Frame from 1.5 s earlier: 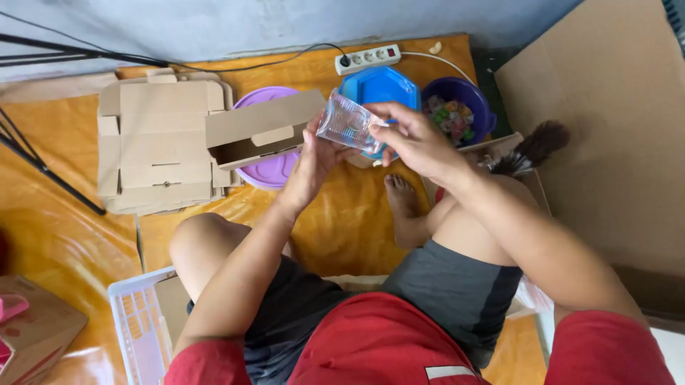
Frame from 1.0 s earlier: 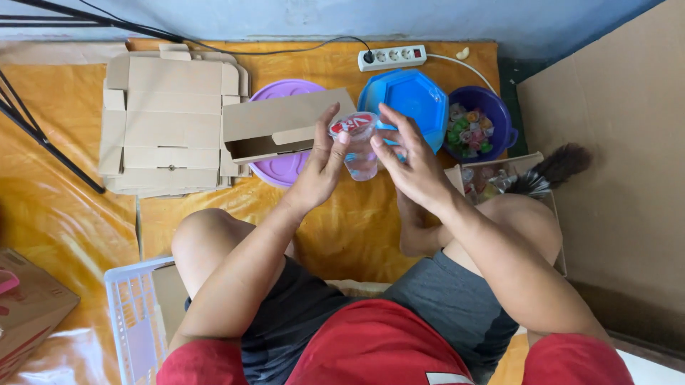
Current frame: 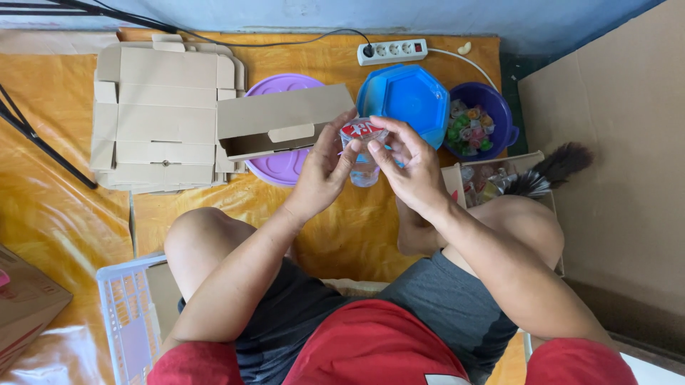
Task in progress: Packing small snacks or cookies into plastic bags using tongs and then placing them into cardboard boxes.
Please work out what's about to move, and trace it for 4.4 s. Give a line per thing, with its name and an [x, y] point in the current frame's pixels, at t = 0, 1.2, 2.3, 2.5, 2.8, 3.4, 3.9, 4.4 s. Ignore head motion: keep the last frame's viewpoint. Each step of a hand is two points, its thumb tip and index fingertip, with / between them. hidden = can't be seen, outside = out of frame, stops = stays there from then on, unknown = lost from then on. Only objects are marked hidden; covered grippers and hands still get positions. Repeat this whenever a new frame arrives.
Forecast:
sealed clear water cup: [363, 151] [365, 163] [377, 138] [358, 160] [334, 145] [301, 136] [304, 131] [314, 125]
folded cardboard snack box: [283, 123] [283, 123] [295, 118] [296, 118] [293, 116] [284, 117] [286, 115] [290, 115]
left hand: [357, 146]/[354, 111] [357, 142]/[367, 128] [298, 149]/[292, 99] [288, 140]/[292, 106] [283, 128]/[289, 104] [275, 125]/[290, 106] [277, 127]/[291, 108] [288, 134]/[285, 101]
right hand: [368, 142]/[369, 115] [378, 143]/[372, 124] [369, 149]/[388, 112] [352, 176]/[360, 139] [331, 161]/[336, 124] [307, 137]/[306, 125] [297, 132]/[309, 126] [307, 160]/[312, 133]

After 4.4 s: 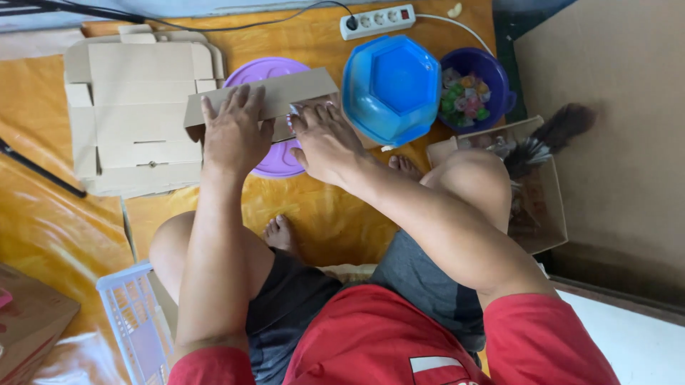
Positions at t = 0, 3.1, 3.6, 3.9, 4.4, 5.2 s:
folded cardboard snack box: [270, 105] [283, 104] [283, 104] [269, 109] [265, 111] [261, 119]
green jelly cup: hidden [467, 102] [441, 79] [334, 152] hidden hidden
left hand: [270, 125]/[263, 91] [122, 109]/[126, 98] [266, 136]/[250, 95] [261, 140]/[252, 101] [256, 127]/[254, 104] [241, 137]/[234, 113]
right hand: [293, 152]/[295, 122] [458, 106]/[466, 102] [434, 97]/[431, 74] [330, 160]/[326, 139] [307, 106]/[310, 104] [589, 217]/[584, 207]

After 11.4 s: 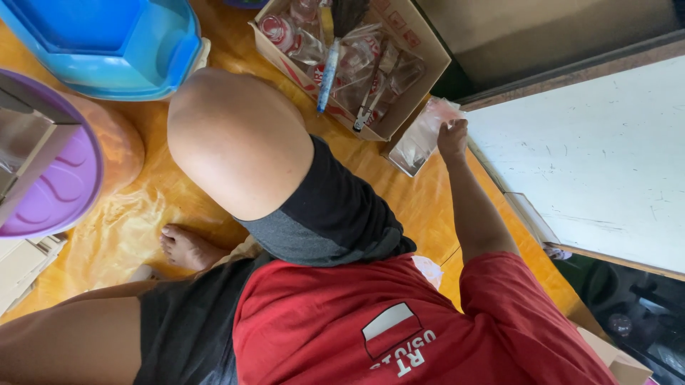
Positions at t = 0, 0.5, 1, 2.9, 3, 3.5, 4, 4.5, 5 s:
small clear zip bag: [445, 113] [456, 103] [420, 9] [382, 38] [424, 62] [438, 121] [437, 120] [439, 122] [448, 123]
right hand: [444, 124]/[453, 122] [469, 101]/[468, 98] [428, 1]/outside outside [462, 55]/[461, 50] [442, 135]/[439, 128] [426, 137]/[440, 124] [424, 137]/[428, 137] [468, 130]/[473, 138]

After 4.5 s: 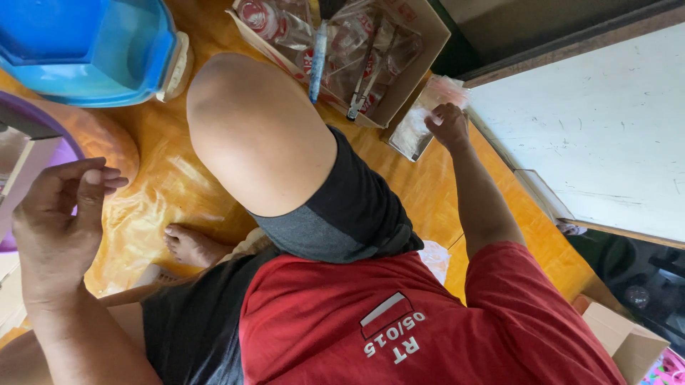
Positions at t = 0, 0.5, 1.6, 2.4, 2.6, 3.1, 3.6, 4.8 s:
small clear zip bag: [442, 98] [451, 99] [443, 95] [443, 95] [442, 95] [467, 89] [476, 104] [447, 95]
left hand: [93, 171]/[97, 168] [105, 173]/[107, 168] [134, 189]/[131, 173] [139, 192]/[133, 174] [142, 192]/[136, 175] stops
right hand: [426, 116]/[431, 115] [473, 107]/[479, 114] [399, 135]/[400, 146] [449, 107]/[458, 103] [446, 107]/[452, 104] [488, 100]/[484, 88] [490, 119]/[488, 116] [459, 101]/[467, 95]

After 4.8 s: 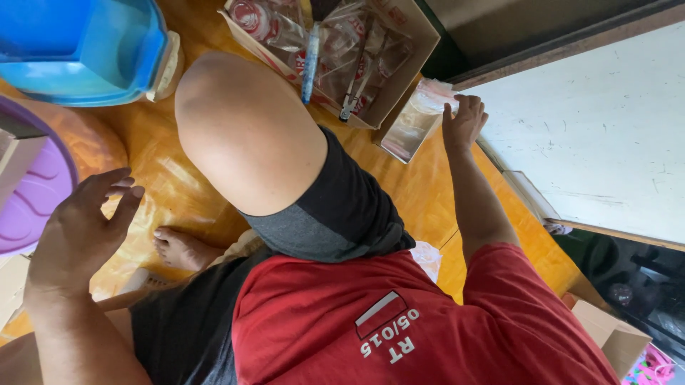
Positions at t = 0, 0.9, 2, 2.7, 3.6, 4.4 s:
small clear zip bag: [437, 97] [439, 96] [435, 94] [435, 95] [29, 108] outside
left hand: [134, 193]/[125, 172] [136, 191]/[126, 170] [134, 191]/[124, 167] [136, 192]/[126, 168] outside outside
right hand: [448, 103]/[456, 98] [445, 101]/[461, 96] [431, 109]/[438, 106] [435, 106]/[424, 108] [97, 165]/[104, 155] outside

